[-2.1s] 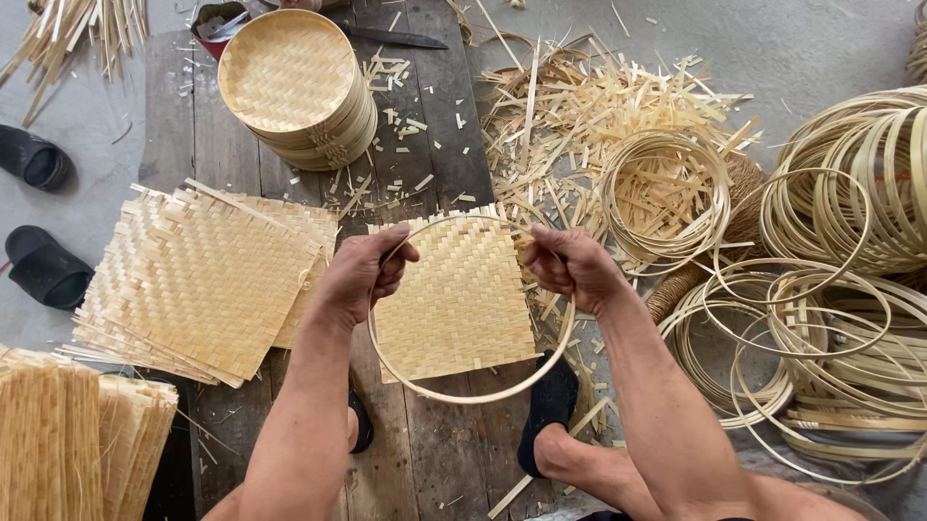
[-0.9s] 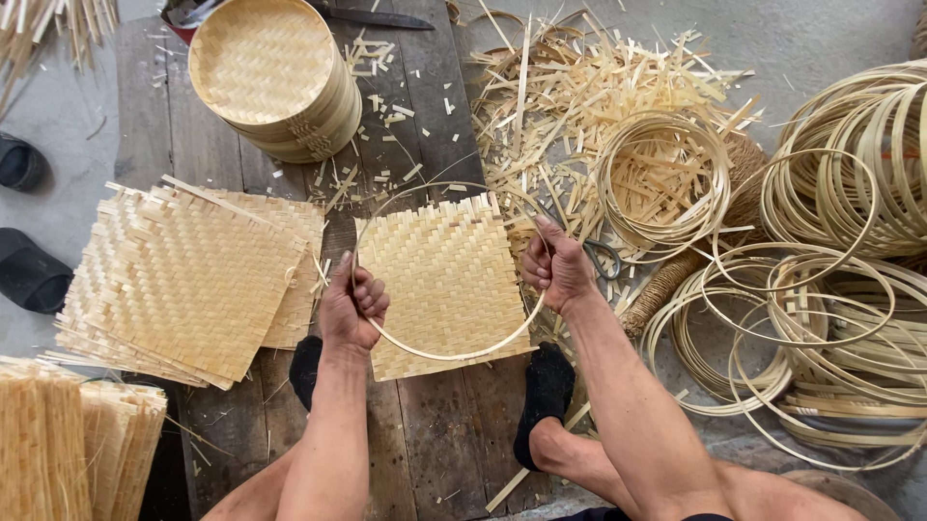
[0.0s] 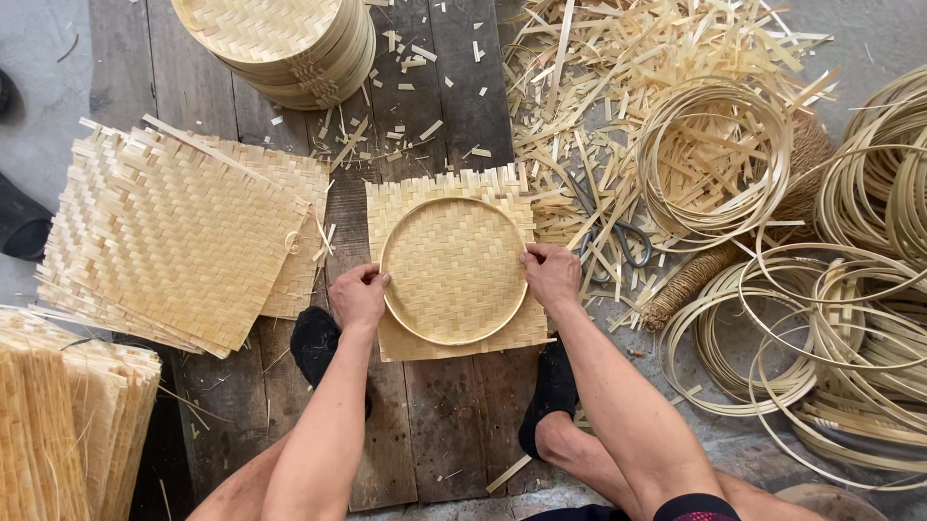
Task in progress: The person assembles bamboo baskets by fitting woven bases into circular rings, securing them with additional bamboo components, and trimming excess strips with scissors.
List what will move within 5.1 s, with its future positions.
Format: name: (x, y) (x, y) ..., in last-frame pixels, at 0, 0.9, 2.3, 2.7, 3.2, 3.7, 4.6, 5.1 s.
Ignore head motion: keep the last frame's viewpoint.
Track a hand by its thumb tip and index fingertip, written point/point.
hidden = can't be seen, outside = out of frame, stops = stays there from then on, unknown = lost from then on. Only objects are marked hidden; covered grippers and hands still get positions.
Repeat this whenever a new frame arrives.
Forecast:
thin bamboo ring: (455, 271) (458, 269) (456, 276) (459, 276) (462, 280) (463, 284) (453, 272) (483, 279)
woven bamboo mat: (455, 266) (455, 266) (456, 263) (461, 266) (464, 275) (464, 280) (453, 271) (480, 275)
left hand: (385, 275)/(376, 265) (388, 278)/(379, 272) (454, 196)/(448, 196) (453, 185)/(443, 200) (458, 191)/(444, 211) (457, 197)/(443, 207) (419, 219)/(408, 229) (478, 354)/(484, 335)
right hand: (525, 255)/(530, 248) (527, 255)/(535, 247) (465, 202)/(467, 187) (473, 191)/(477, 189) (505, 201)/(504, 217) (480, 182)/(482, 191) (578, 205)/(562, 190) (619, 287)/(619, 289)

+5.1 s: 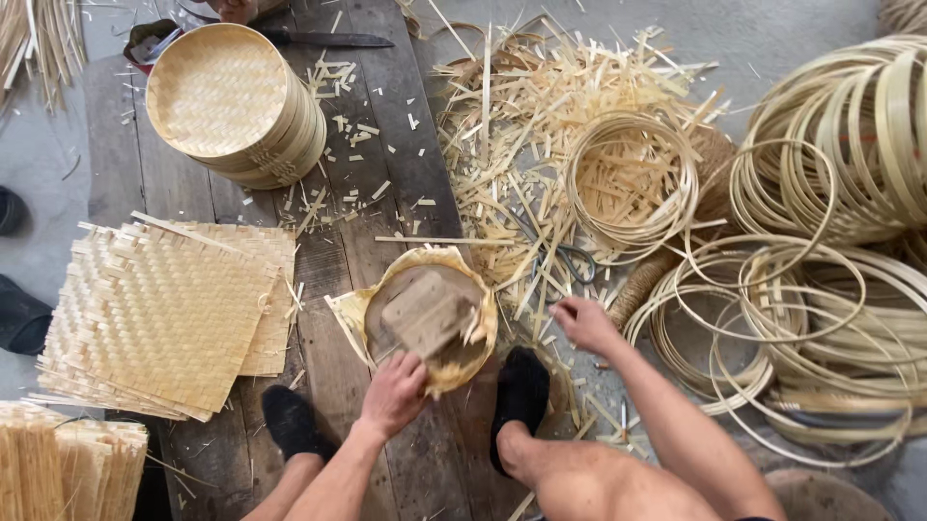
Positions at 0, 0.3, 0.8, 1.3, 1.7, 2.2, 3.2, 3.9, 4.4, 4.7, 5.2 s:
thin bamboo ring: (427, 321) (406, 326) (406, 326) (406, 326) (413, 324) (414, 326) (416, 326) (426, 319) (424, 321) (426, 323) (420, 327)
woven bamboo mat: (423, 318) (404, 319) (404, 319) (404, 319) (410, 316) (408, 317) (413, 320) (422, 312) (424, 314) stops
round wooden mold with block handle: (424, 314) (404, 326) (404, 326) (404, 326) (415, 316) (415, 317) (418, 328) (426, 309) (428, 314) (428, 320) (423, 323)
metal scissors: (555, 258) (555, 258) (555, 258) (555, 258) (535, 267) (540, 289) (515, 312) (498, 295) (513, 296) (501, 302) (491, 293)
left hand: (427, 392)/(428, 373) (362, 316)/(358, 307) (436, 316)/(427, 299) (382, 315)/(347, 275) (453, 355)/(400, 279) (448, 344)/(405, 269) (413, 258)/(390, 239) (462, 318)/(414, 274) (454, 340)/(430, 277) (452, 348)/(437, 283) (434, 363)/(444, 296)
right hand: (551, 311)/(554, 313) (530, 316)/(529, 314) (529, 316)/(524, 319) (543, 299)/(554, 272) (533, 296)/(535, 291) (551, 316)/(531, 314) (508, 336)/(532, 317) (520, 304)/(525, 292) (509, 295)/(533, 297) (516, 300)/(517, 272) (501, 280)/(510, 277)

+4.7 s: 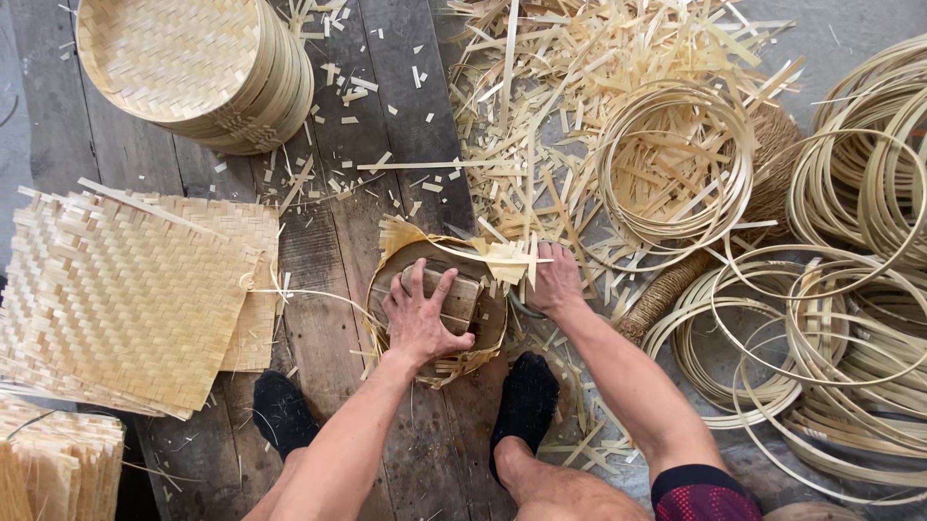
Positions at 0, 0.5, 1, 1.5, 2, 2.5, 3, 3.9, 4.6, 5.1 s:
thin bamboo ring: (437, 308) (431, 311) (430, 316) (426, 316) (428, 317) (420, 323) (419, 323) (420, 316) stops
woven bamboo mat: (437, 304) (431, 306) (430, 313) (426, 316) stops
round wooden mold with block handle: (440, 307) (435, 310) (434, 310) (430, 315) (432, 311) (424, 320) (421, 320) (423, 316) (431, 316) (423, 315)
metal scissors: (521, 289) (511, 279) (517, 284) (524, 285) (507, 275) (509, 292) (503, 296) (512, 289) (501, 287) (504, 288)
left hand: (466, 344)/(453, 272) (446, 360)/(460, 287) (475, 325)/(431, 264) (458, 355)/(456, 280) (481, 309)/(401, 271) (471, 337)/(427, 271) (467, 342)/(433, 272) (462, 342)/(420, 277) (454, 355)/(418, 272) (464, 333)/(412, 271)
right hand: (538, 285)/(541, 254) (523, 262)/(532, 259) (528, 275)/(544, 265) (534, 279)/(548, 269) (523, 284)/(543, 269) (515, 298)/(539, 279) (504, 302)/(534, 282) (534, 289)/(542, 284) (516, 284)/(530, 265) (530, 284)/(532, 265)

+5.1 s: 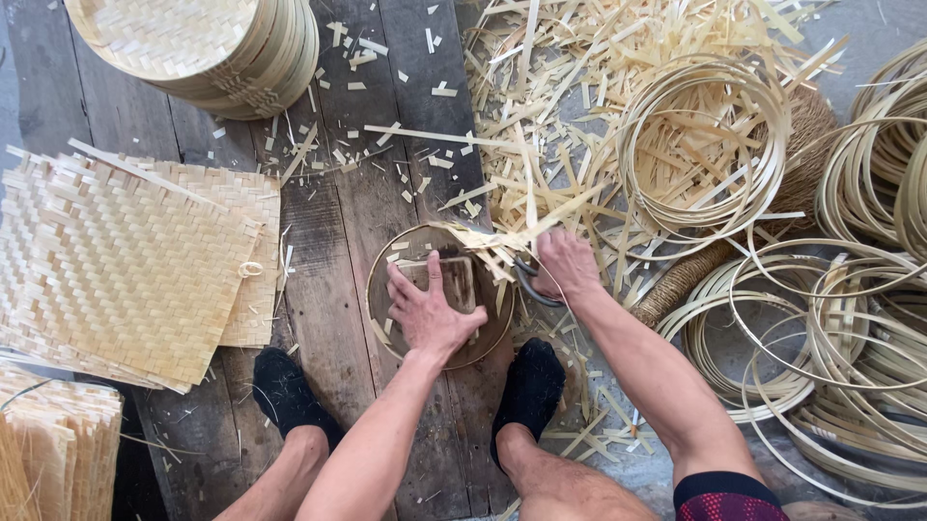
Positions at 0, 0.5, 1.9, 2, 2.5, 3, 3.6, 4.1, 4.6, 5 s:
thin bamboo ring: (440, 297) (438, 299) (455, 300) (456, 301) (451, 306) (456, 280) (446, 268) (476, 264) (496, 253) (486, 253)
woven bamboo mat: (440, 297) (438, 299) hidden hidden hidden hidden (440, 263) (471, 261) (494, 250) (483, 250)
round wooden mold with block handle: (440, 295) (440, 298) (451, 303) (452, 303) (448, 307) (451, 277) (458, 270) (486, 263) (500, 265) (491, 263)
metal scissors: (524, 271) (545, 278) (579, 232) stops
left hand: (481, 316)/(430, 250) (463, 341)/(459, 263) (469, 229)/(458, 228) (470, 229)/(459, 229) (391, 280)/(385, 275) (427, 334)/(432, 331) (408, 318)/(411, 303) (444, 322)/(430, 275) (464, 304)/(458, 266) (452, 287)/(452, 247)
right hand: (551, 268)/(555, 248) (555, 268)/(566, 260) (517, 283)/(522, 287) (521, 285)/(527, 289) (517, 314)/(517, 313) (511, 315)/(506, 323) (476, 303)/(524, 248) (486, 293)/(514, 252) (524, 267)/(485, 273) (502, 277)/(482, 276)

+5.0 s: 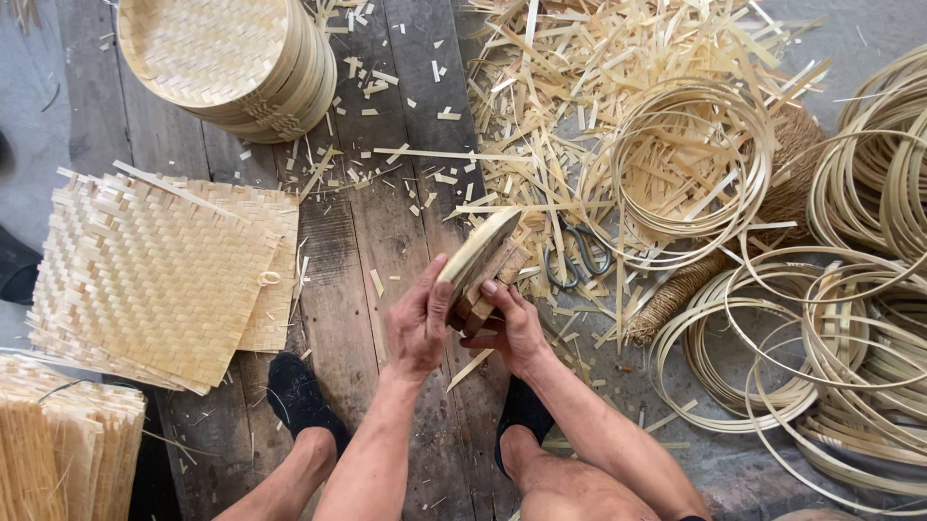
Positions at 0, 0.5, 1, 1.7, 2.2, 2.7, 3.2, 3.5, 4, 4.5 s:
thin bamboo ring: (478, 260) (342, 270) (398, 281) (417, 279) (407, 280) (414, 182) outside outside (204, 0) (204, 0)
woven bamboo mat: (475, 258) (342, 270) (398, 281) (417, 279) (407, 280) (414, 182) outside outside (204, 0) (204, 0)
round wooden mold with block handle: (487, 275) (485, 296) (512, 304) hidden hidden (438, 299) stops
woven bamboo mat: (171, 275) (171, 275) (171, 275) (171, 275) (171, 275) (171, 275) (171, 275) (171, 275) (159, 270) (342, 259)
left hand: (443, 289)/(445, 255) (235, 241)/(266, 243) (322, 228)/(347, 237) (377, 333)/(378, 329) (442, 317)/(415, 291) (389, 260)/(400, 246) (236, 76)/(253, 63) (263, 89)/(254, 56) (266, 288)/(221, 267) (361, 318)/(376, 302)
right hand: (493, 283)/(476, 285) (540, 303)/(494, 293) (525, 320)/(547, 310) (485, 327)/(491, 318) (471, 355)/(471, 353) (502, 354)/(497, 348) (515, 359)/(512, 355) (515, 357)/(510, 353) (516, 357)/(511, 353) (537, 315)/(516, 321)

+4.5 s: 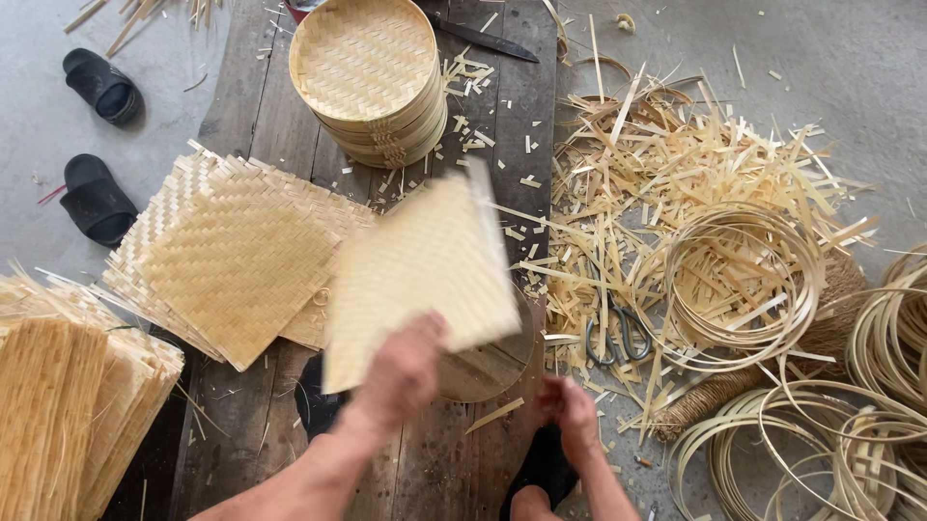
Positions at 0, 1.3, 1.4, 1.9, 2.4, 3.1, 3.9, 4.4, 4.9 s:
woven bamboo mat: (420, 278) (480, 320) (481, 319) (489, 322) (489, 302) stops
thin bamboo ring: hidden hidden hidden (742, 277) (643, 477) (556, 461) (514, 345) (485, 282) (489, 305)
left hand: (422, 336)/(439, 325) (474, 406)/(502, 347) (469, 417)/(496, 348) (529, 366)/(517, 328) (563, 350)/(587, 357) (501, 310)/(508, 369) (406, 252)/(404, 289) (382, 253)/(389, 261) (422, 297)/(417, 290)
right hand: (568, 378)/(544, 380) (604, 334)/(611, 331) (651, 345)/(663, 336) (684, 358)/(689, 360) (589, 381)/(602, 351) (509, 354)/(513, 336) (633, 277)/(597, 289) (588, 287)/(588, 277) (559, 306)/(568, 297)

